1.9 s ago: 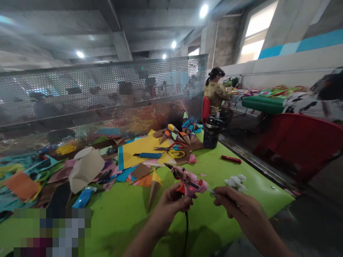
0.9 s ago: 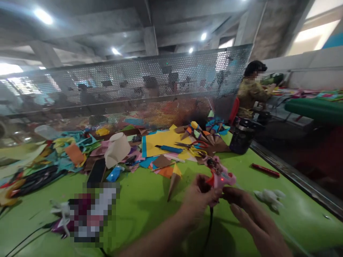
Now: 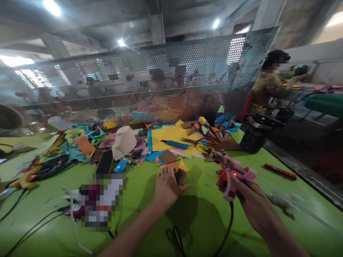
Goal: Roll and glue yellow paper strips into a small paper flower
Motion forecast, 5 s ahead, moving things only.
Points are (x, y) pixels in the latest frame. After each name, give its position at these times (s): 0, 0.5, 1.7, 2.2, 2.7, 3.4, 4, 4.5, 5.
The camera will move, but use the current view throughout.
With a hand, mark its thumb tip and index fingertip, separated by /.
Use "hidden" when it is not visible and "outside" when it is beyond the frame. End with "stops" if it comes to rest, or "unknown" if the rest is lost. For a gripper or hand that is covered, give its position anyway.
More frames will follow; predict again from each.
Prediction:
pink hot glue gun: (232, 171) (226, 176) hidden (218, 182) (218, 184) (217, 185) stops
brown paper cone with yellow swirl: (182, 172) (179, 164) (179, 171) (180, 174) (179, 175) (179, 177) stops
left hand: (185, 184)/(178, 173) (182, 172)/(182, 174) (183, 184)/(183, 168) (183, 187)/(185, 170) (183, 189)/(184, 170) (183, 192)/(184, 175) (183, 191)/(183, 175) stops
right hand: (231, 174)/(221, 176) (223, 182)/(217, 189) unknown

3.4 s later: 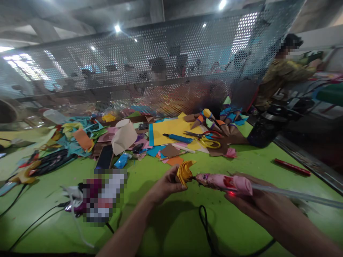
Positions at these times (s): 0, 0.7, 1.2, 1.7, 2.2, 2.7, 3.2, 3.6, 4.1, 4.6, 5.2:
left hand: (188, 190)/(188, 171) (188, 189)/(188, 171) (188, 190)/(187, 173) (189, 189)/(186, 173) (188, 190)/(185, 174) (190, 190)/(184, 175) (189, 190)/(186, 175) (189, 190)/(184, 175) (190, 190)/(184, 175) (189, 187)/(192, 175) (189, 190)/(191, 178)
right hand: (226, 193)/(221, 189) (226, 195)/(222, 194) (223, 196)/(217, 193) (224, 195)/(216, 189) (222, 192)/(224, 198) (221, 195)/(217, 195) (222, 193)/(220, 194) (224, 195)/(220, 195) (224, 195)/(221, 193) (225, 195)/(222, 196) (225, 194)/(220, 191)

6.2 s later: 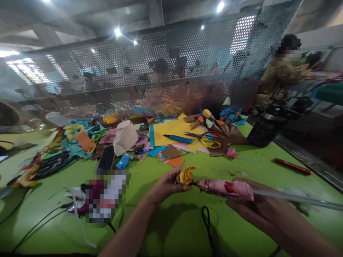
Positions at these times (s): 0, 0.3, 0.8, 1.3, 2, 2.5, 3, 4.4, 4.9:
pink hot glue gun: (228, 189) (225, 186) (225, 184) (230, 182) (221, 175) (223, 172) stops
brown paper cone with yellow swirl: (185, 178) (186, 178) (184, 177) (179, 172) (180, 172) (186, 178) (189, 184) (193, 191) (193, 193)
left hand: (190, 191)/(190, 178) (190, 191)/(190, 179) (189, 190)/(189, 178) (185, 185)/(185, 175) (186, 181)/(185, 171) (192, 182)/(189, 175) (191, 180)/(187, 176) (189, 178)/(191, 180) (191, 180)/(192, 182)
right hand: (225, 198)/(221, 198) (224, 195)/(222, 195) (224, 193)/(220, 191) (230, 189)/(230, 194) (233, 178)/(237, 185) (203, 183)/(197, 180) (200, 182)/(196, 184) (201, 179)/(200, 187) (202, 178)/(203, 188)

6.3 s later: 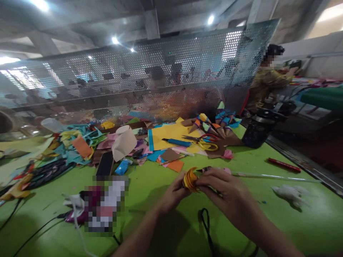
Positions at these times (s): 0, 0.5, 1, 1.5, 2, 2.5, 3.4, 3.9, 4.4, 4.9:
brown paper cone with yellow swirl: (191, 181) (193, 173) (194, 177) (188, 173) (186, 172) (187, 172) (191, 176) stops
left hand: (193, 190)/(194, 180) (192, 185)/(194, 178) (187, 181)/(191, 177) (181, 173)/(184, 175) (179, 171)/(181, 173) (178, 173)/(181, 172) (179, 175)/(181, 172) stops
right hand: (202, 182)/(196, 185) (201, 170)/(195, 172) (200, 170)/(195, 171) (195, 172)/(189, 170) (193, 173)/(188, 170) (191, 171)/(188, 169) (192, 169)/(191, 169) (192, 168)/(191, 169) (192, 168)/(191, 169) (193, 169)/(192, 172)

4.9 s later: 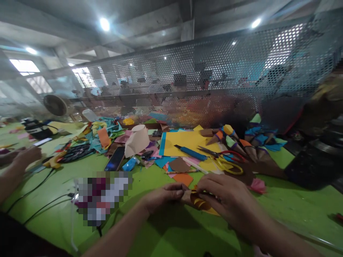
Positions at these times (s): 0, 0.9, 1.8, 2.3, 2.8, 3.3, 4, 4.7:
brown paper cone with yellow swirl: (197, 199) (198, 204) (197, 209) (198, 215) (199, 217) (198, 203) (199, 200) (201, 207)
left hand: (182, 194)/(187, 192) (184, 194)/(188, 196) (187, 198)/(191, 203) (190, 202)/(191, 207) unknown
right hand: (201, 192)/(200, 196) (203, 195)/(198, 202) (199, 199)/(202, 206) (198, 205)/(195, 206) (197, 205)/(196, 207) (200, 200)/(189, 188) (204, 191)/(201, 195) (203, 197)/(202, 202)

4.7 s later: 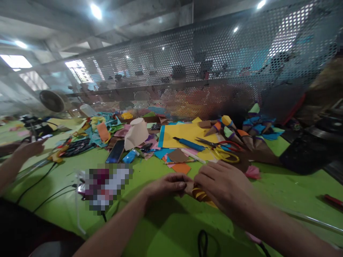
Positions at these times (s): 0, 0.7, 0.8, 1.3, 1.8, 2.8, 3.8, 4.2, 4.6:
brown paper cone with yellow swirl: (197, 192) (198, 196) (198, 196) (199, 192) (196, 177) (199, 188) (199, 192) stops
left hand: (185, 186)/(190, 184) (186, 188)/(190, 186) (186, 188)/(190, 186) (186, 188)/(192, 185) (184, 180)/(187, 171) (188, 188)/(192, 179) (186, 189)/(193, 184) stops
right hand: (199, 182)/(198, 187) (197, 187)/(190, 185) (197, 188)/(190, 186) (198, 185)/(187, 180) (204, 169)/(198, 169) (197, 180)/(196, 181) (199, 184)/(199, 186) stops

